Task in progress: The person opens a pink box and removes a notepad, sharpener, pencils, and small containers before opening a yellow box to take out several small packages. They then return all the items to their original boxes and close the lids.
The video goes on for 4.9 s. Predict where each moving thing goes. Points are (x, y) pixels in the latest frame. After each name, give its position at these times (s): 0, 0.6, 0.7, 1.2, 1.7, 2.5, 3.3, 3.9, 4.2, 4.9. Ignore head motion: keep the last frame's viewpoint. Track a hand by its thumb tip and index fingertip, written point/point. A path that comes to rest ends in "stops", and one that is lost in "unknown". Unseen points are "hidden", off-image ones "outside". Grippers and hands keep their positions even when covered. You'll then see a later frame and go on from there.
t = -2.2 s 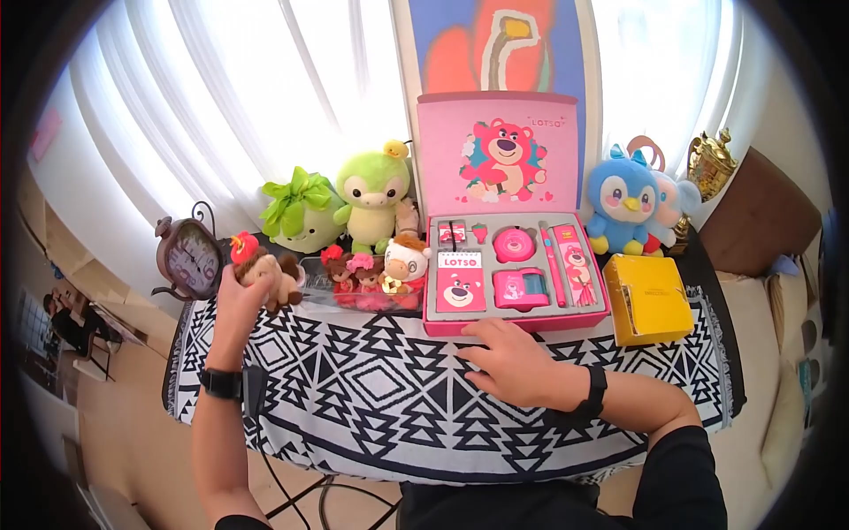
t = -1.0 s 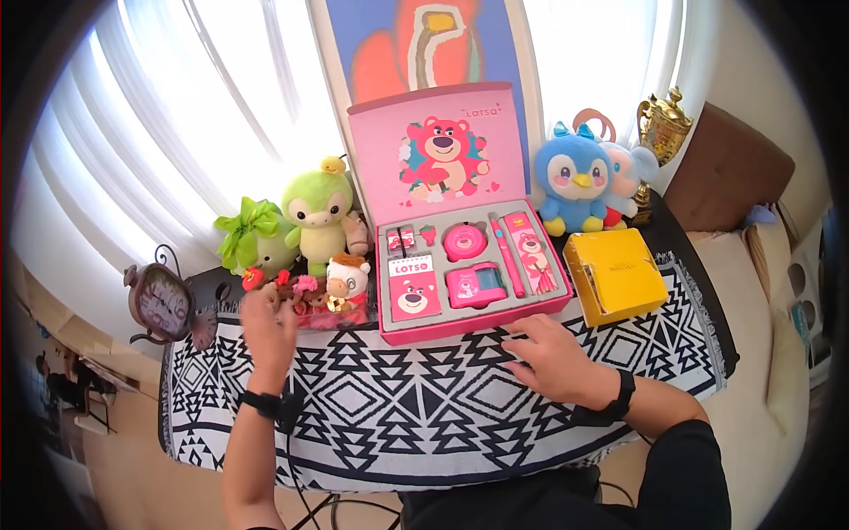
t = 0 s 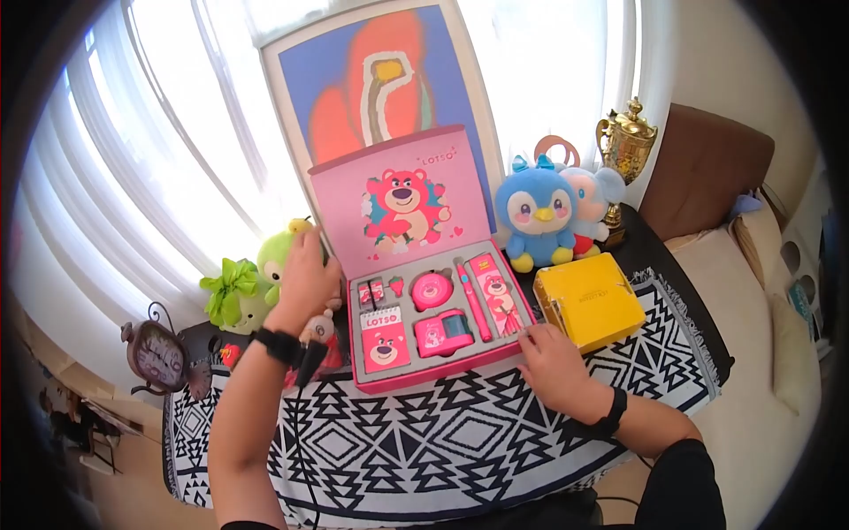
pink Lotso gift box: (432, 291) (432, 288) (431, 294) (436, 318) (437, 316) (441, 322) (438, 336) stops
left hand: (331, 258)/(318, 226) (314, 206)/(307, 192) (310, 236)/(304, 228) (368, 379)/(341, 349) (372, 382)/(350, 359) (390, 395)/(359, 370) (305, 372)/(298, 365) (315, 384)/(309, 381) (316, 381)/(307, 371) (383, 408)/(357, 385)
right hand: (524, 368)/(522, 339) (530, 367)/(527, 333) (527, 360)/(528, 319) (532, 336)/(527, 310) (533, 335)/(526, 320) (528, 355)/(536, 321) (527, 383)/(539, 336) (527, 383)/(537, 337) (527, 384)/(537, 338) (525, 385)/(545, 332)

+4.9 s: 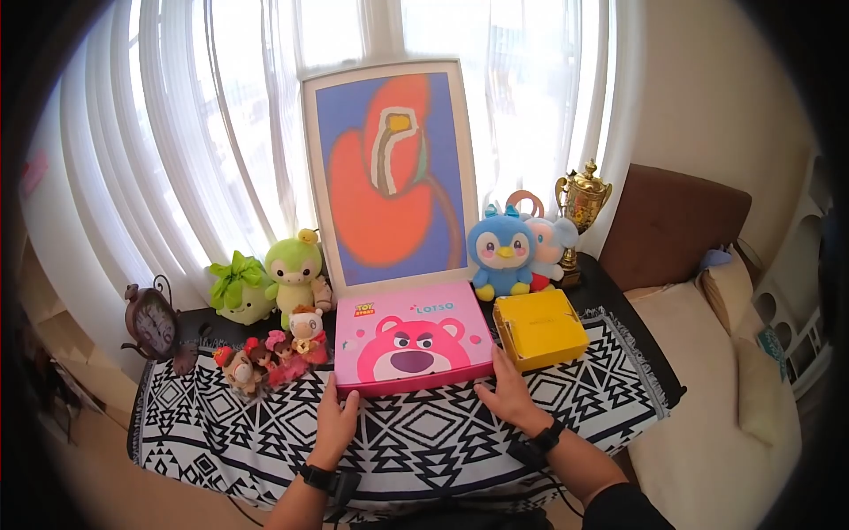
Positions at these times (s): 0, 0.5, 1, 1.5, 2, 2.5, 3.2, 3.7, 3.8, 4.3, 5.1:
pink Lotso gift box: (413, 338) (411, 336) (407, 340) (405, 336) (404, 317) stops
round pink container: hidden hidden hidden hidden (407, 315) (403, 314) (414, 305) (461, 407) stops
small strawberry eraser: hidden hidden hidden hidden (378, 309) hidden hidden (399, 419) stops
left hand: (355, 393)/(334, 374) (354, 393)/(337, 372) (341, 380)/(347, 372) (318, 352)/(328, 347) (358, 278)/(354, 261) (381, 315)/(377, 311) (377, 308)/(370, 311) (393, 439)/(388, 435) (394, 424)/(386, 423) (372, 353)/(355, 336) (367, 326)/(357, 315)
right hand: (477, 386)/(497, 344) (476, 389)/(497, 343) (477, 375)/(494, 344) (485, 353)/(504, 314) (442, 255)/(450, 220) (401, 332)/(417, 314) (408, 318)/(422, 286) (459, 424)/(458, 386) (450, 403)/(448, 368) (422, 367)/(422, 345) (422, 366)/(422, 343)

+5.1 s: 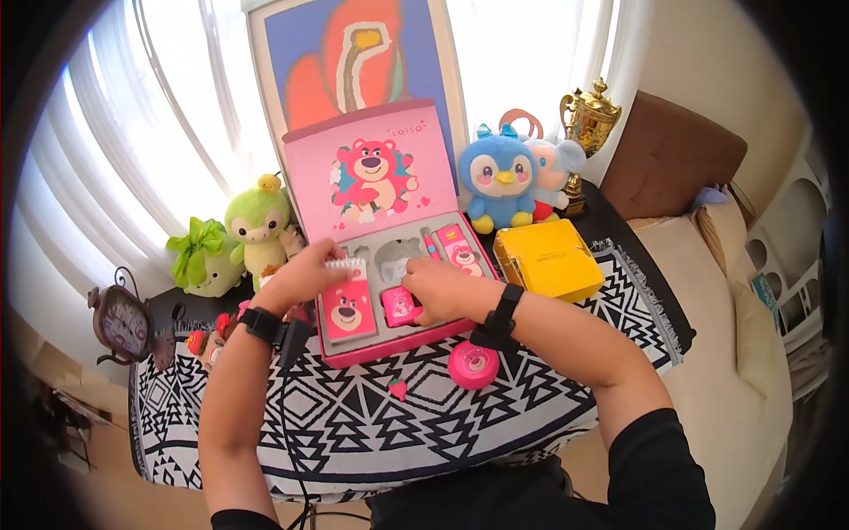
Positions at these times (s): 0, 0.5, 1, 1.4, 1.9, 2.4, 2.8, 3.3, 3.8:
round pink container: (472, 363) (472, 363) (472, 363) (472, 363) (474, 364) (450, 398) (441, 402) stops
Lotso spiral notepad: (346, 301) (353, 415) (363, 425) stops
pink pencil sharpener: (403, 305) (403, 304) (405, 291) (525, 322) (525, 348) stops
thick pink pen: (432, 248) (432, 248) (432, 248) (432, 248) (432, 248) (435, 257) (431, 257) (457, 256) (466, 379)
left hand: (350, 280)/(337, 268) (343, 393)/(331, 376) (380, 351)/(380, 335) (370, 339)/(370, 331) (466, 390)/(461, 346) (456, 422)/(452, 368) (423, 360)/(400, 314) (396, 397)/(404, 371) (395, 413)/(395, 402)
right hand: (420, 319)/(417, 292) (421, 318)/(415, 291) (423, 308)/(409, 268) (543, 341)/(531, 301) (490, 318)/(489, 293) (452, 297)/(448, 274) (450, 294)/(448, 281) (492, 270)/(484, 259) (512, 403)/(503, 398)

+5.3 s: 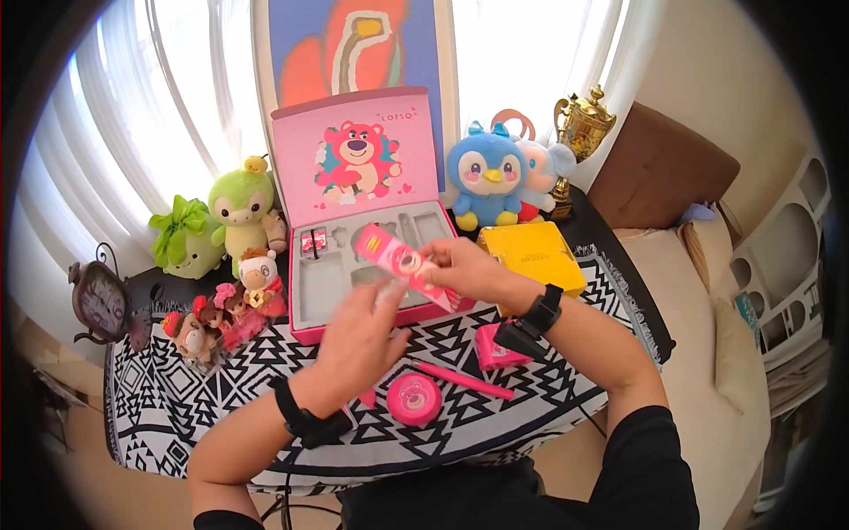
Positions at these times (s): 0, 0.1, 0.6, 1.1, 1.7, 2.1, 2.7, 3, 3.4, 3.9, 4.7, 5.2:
pink pencil sharpener: (501, 347) (501, 347) (501, 347) (501, 347) (501, 347) (501, 347) (501, 347) (501, 347) (499, 346) (528, 353) stops
slim Lotso pencil carton: (405, 265) (414, 301) (406, 307) (408, 307) (393, 299) (346, 310) (380, 358) (398, 354) (437, 347) (470, 347) (520, 347) (520, 347)
bunch of pink pencils: hidden hidden hidden (431, 308) (434, 308) (441, 300) (440, 326) (440, 324) (457, 325) stops
yellow cardboard box: (533, 260) (533, 260) (533, 260) (533, 260) (533, 260) (533, 260) (533, 260) (533, 260) (533, 260) (533, 260) (539, 266) (553, 270)
left hand: (403, 330)/(402, 284) (389, 316)/(404, 266) (364, 273)/(374, 255) (365, 285)/(377, 265) (351, 277)/(363, 257) (307, 318)/(309, 293) (352, 374)/(345, 349) (370, 377)/(368, 341) (404, 371)/(408, 333) (438, 366)/(441, 331) (497, 275)/(490, 281) (500, 276)/(483, 274)
right hand: (421, 278)/(412, 265) (419, 301)/(406, 290) (427, 334)/(409, 320) (422, 329)/(420, 331) (437, 326)/(440, 335) (480, 314)/(484, 316) (475, 324)/(485, 313) (475, 323)/(485, 312) (500, 352)/(497, 321) (535, 370)/(531, 329) (584, 254)/(585, 255) (590, 280)/(589, 263)

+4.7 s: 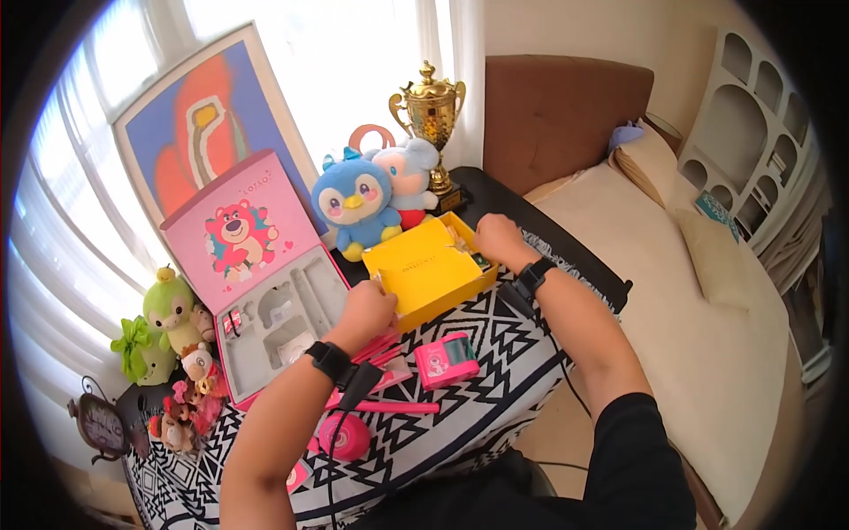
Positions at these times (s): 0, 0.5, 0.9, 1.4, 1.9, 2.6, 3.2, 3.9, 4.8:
dark multicolored packet: hidden (481, 266) (480, 258) (487, 254) (482, 313) (474, 331) (474, 331) (474, 331) (490, 330)
clear yellow packet: hidden (466, 238) (466, 238) (466, 238) (466, 238) (472, 250) (468, 246) (467, 236) (519, 304)
left hand: (388, 296)/(385, 303) (384, 299)/(369, 303) (406, 316)/(402, 307) (411, 315)/(405, 307) (455, 386)/(451, 330) (437, 342)/(424, 298) (437, 342)/(424, 297) (437, 342)/(425, 299) (466, 342)/(462, 329)
right hand: (481, 237)/(484, 237) (489, 263)/(484, 245) (491, 273)/(485, 257) (504, 258)/(488, 244) (502, 327)/(493, 301) (489, 260)/(481, 246) (483, 258)/(474, 243) (485, 238)/(475, 225) (541, 322)/(531, 305)

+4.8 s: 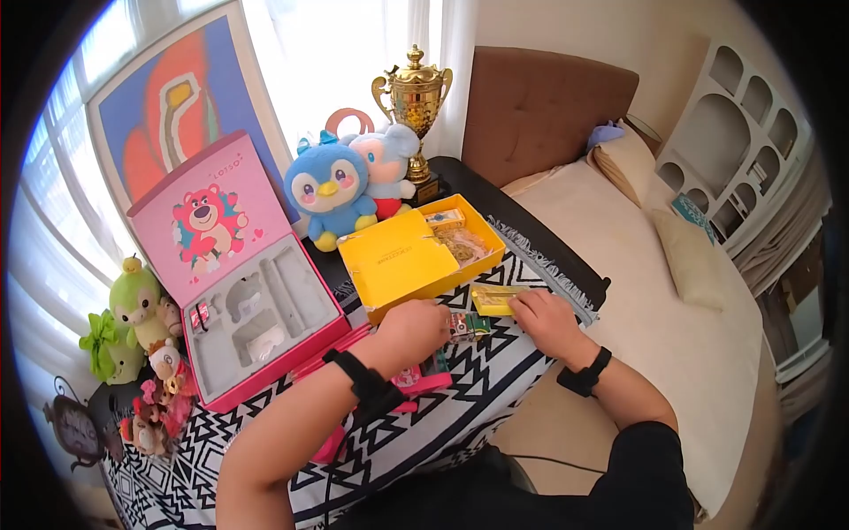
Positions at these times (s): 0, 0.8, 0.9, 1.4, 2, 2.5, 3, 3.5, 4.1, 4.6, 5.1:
dark multicolored packet: (467, 325) (428, 318) stops
clear yellow packet: (500, 299) (500, 319) stops
small yellow and blue package: (443, 219) (443, 219) (443, 219) (437, 222) (466, 200) (470, 345) hidden hidden hidden hidden hidden
small pink banded pack: (200, 315) (200, 315) (200, 315) (200, 315) (200, 315) (200, 315) (200, 315) (203, 314) (206, 313) (236, 317) (248, 342)
left hand: (444, 338)/(440, 324) (401, 319)/(393, 302) (385, 313)/(389, 293) (384, 313)/(389, 303) (385, 314)/(390, 302) (373, 363)/(381, 346) (199, 353)/(196, 346) (204, 326)/(205, 312) (204, 323)/(204, 307) (239, 350)/(231, 321) (239, 365)/(230, 345)
right hand: (521, 319)/(512, 301) (484, 273)/(491, 269) (473, 241)/(474, 237) (456, 222)/(453, 216) (486, 216)/(493, 205) (487, 366)/(490, 340) (406, 349)/(393, 335) (307, 343)/(286, 337) (308, 343)/(290, 338) (240, 318)/(244, 331) (251, 337)/(251, 343)

